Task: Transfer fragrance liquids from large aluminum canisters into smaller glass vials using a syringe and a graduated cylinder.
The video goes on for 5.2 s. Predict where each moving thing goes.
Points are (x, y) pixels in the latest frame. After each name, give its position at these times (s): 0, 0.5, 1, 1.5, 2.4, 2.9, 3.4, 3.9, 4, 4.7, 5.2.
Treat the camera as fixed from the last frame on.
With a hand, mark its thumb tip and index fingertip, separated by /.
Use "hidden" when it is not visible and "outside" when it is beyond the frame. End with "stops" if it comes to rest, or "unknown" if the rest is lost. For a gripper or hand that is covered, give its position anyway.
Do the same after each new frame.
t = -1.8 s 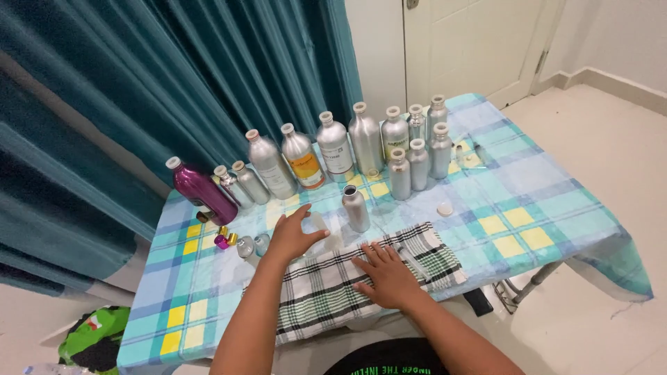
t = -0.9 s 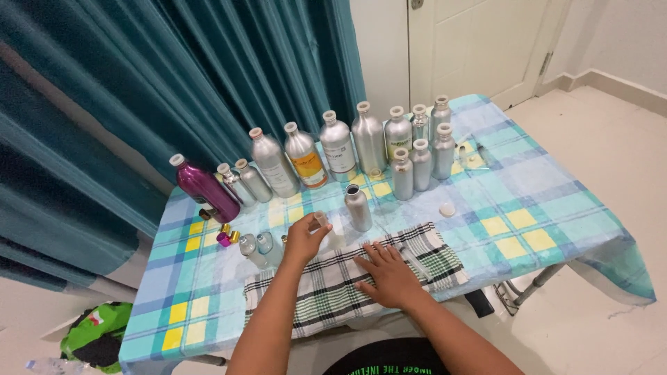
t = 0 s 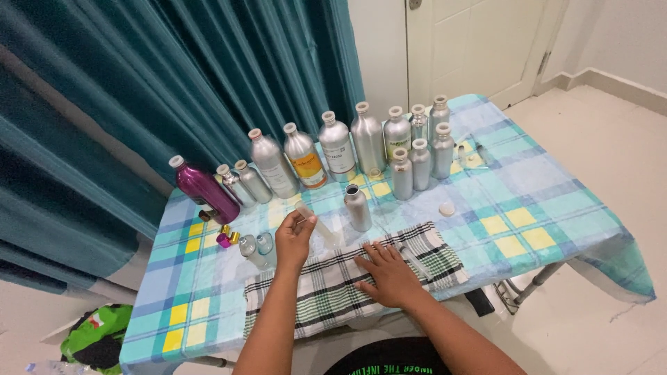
clear plastic graduated cylinder: (318, 225) (325, 229) (332, 225) stops
small open aluminum canister: (357, 209) (357, 209) (357, 209) (357, 209) (367, 255) stops
clear glass perfume bottle: (253, 253) (253, 253) (253, 253) (253, 253) (253, 253) (256, 250) (215, 246) (322, 276) (326, 278) (324, 285) (325, 284)
silver perfume spray top: (246, 243) (246, 243) (246, 243) (246, 243) (246, 243) (248, 240) (200, 239) (317, 267) (323, 270) hidden hidden
left hand: (314, 218)/(309, 209) (317, 218)/(316, 206) (332, 219)/(327, 207) (320, 242)/(308, 227) (277, 284)/(276, 278) (264, 263)/(250, 232) (230, 256)/(205, 226) (335, 289)/(318, 254) (338, 292)/(323, 259) (344, 290)/(326, 262) (342, 290)/(326, 264)
right hand: (356, 284)/(354, 257) (355, 284)/(354, 258) (355, 284)/(354, 257) (351, 217)/(366, 181) (375, 263)/(386, 217) (385, 285)/(402, 245) (385, 285)/(398, 248) (386, 287)/(396, 251) (386, 287)/(396, 250) (327, 276)/(338, 278) (328, 271)/(332, 263)

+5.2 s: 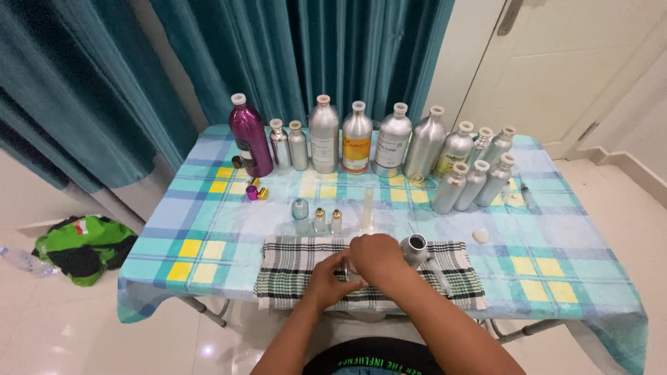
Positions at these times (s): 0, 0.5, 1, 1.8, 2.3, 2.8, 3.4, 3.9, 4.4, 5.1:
right hand: (359, 257)/(363, 251) (366, 268)/(358, 257) (370, 273)/(350, 263) (366, 272)/(356, 258) (367, 277)/(355, 257) (348, 263)/(362, 257) (361, 281)/(351, 266) (362, 277)/(353, 262) (360, 276)/(354, 264) (372, 271)/(363, 264)

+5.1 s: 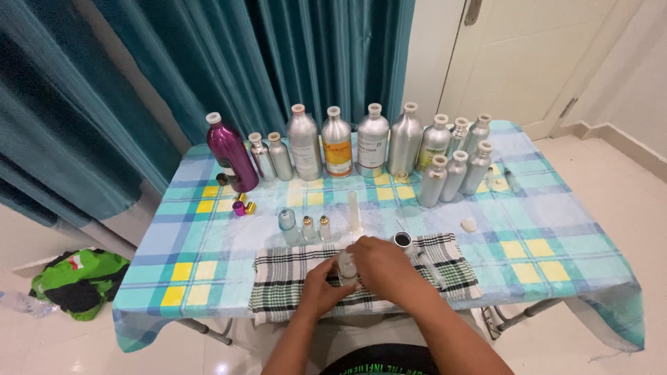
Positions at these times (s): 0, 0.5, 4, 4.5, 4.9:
clear glass perfume bottle: (347, 270) (347, 269) (343, 259) (351, 257) (351, 262)
silver perfume spray top: hidden (428, 256) (454, 260) stops
right hand: (363, 271)/(354, 266) (406, 248)/(401, 235) unknown

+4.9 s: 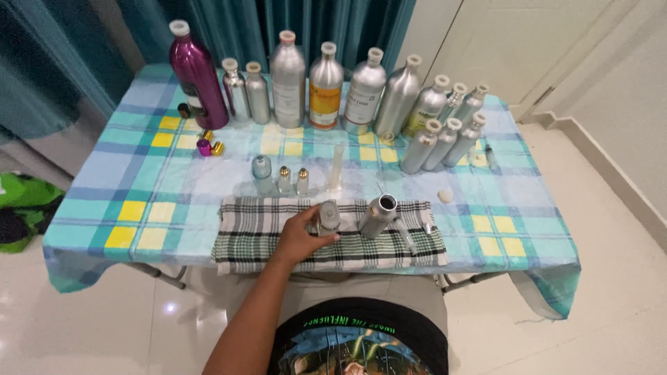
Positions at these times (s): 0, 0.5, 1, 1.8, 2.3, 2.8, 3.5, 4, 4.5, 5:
clear plastic syringe with needle: (405, 234) (410, 237) (481, 243) (429, 192) (387, 208) (361, 209) (331, 205) (335, 205) (343, 203) (348, 202)
left hand: (338, 238)/(323, 205) (338, 238)/(325, 204) (338, 237)/(326, 204) (309, 218)/(301, 192) (308, 205)/(310, 188) (325, 211)/(322, 188) (340, 213)/(339, 199) (342, 213)/(339, 202) (345, 214)/(342, 207) (346, 216)/(345, 207)

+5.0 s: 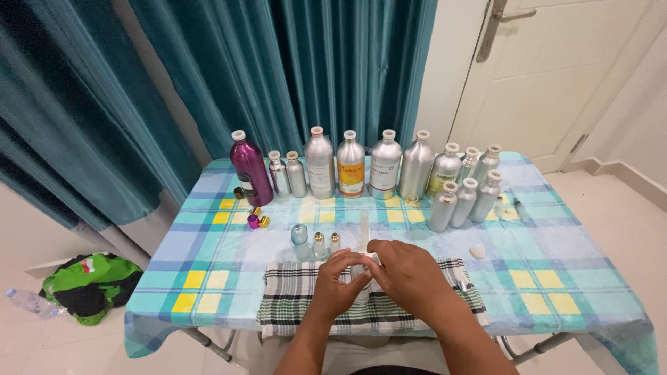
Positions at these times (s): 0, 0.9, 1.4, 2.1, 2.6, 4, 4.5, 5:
clear plastic syringe with needle: (370, 257) (379, 271) (432, 262) (507, 298) (496, 296) (484, 296) (450, 296) (398, 279)
left hand: (373, 272)/(372, 264) (375, 280)/(373, 266) (366, 294)/(349, 255) (368, 300)/(352, 268) stops
right hand: (366, 266)/(371, 251) (386, 267)/(365, 258) (460, 258)/(417, 259) (593, 317)/(499, 287) (565, 310)/(493, 286) (514, 309)/(495, 294) (478, 312)/(463, 295) (410, 280)/(401, 275)

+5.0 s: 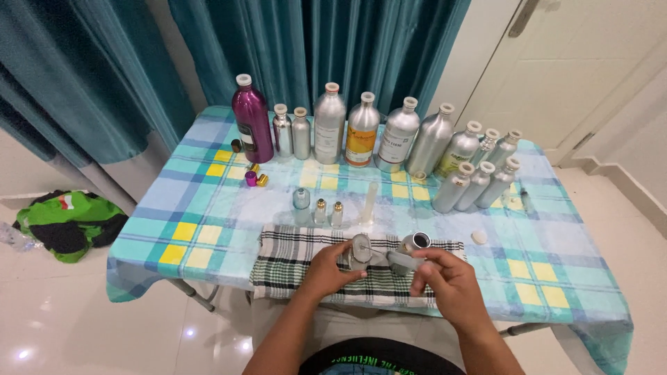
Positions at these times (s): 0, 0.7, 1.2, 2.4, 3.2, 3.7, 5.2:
clear plastic syringe with needle: (406, 260) (361, 233) (364, 236) (384, 232) (407, 254) (515, 285) (500, 284)
left hand: (366, 275)/(352, 240) (379, 237)/(374, 247) (383, 233)/(381, 249) (385, 235)/(382, 248) (380, 278)/(360, 224) (374, 279)/(355, 231) (374, 276)/(355, 238)
right hand: (420, 263)/(410, 256) (352, 238)/(373, 235) (354, 238)/(376, 237) (375, 238)/(392, 240) (425, 253)/(392, 242) (603, 325)/(505, 271) (532, 300)/(497, 272)

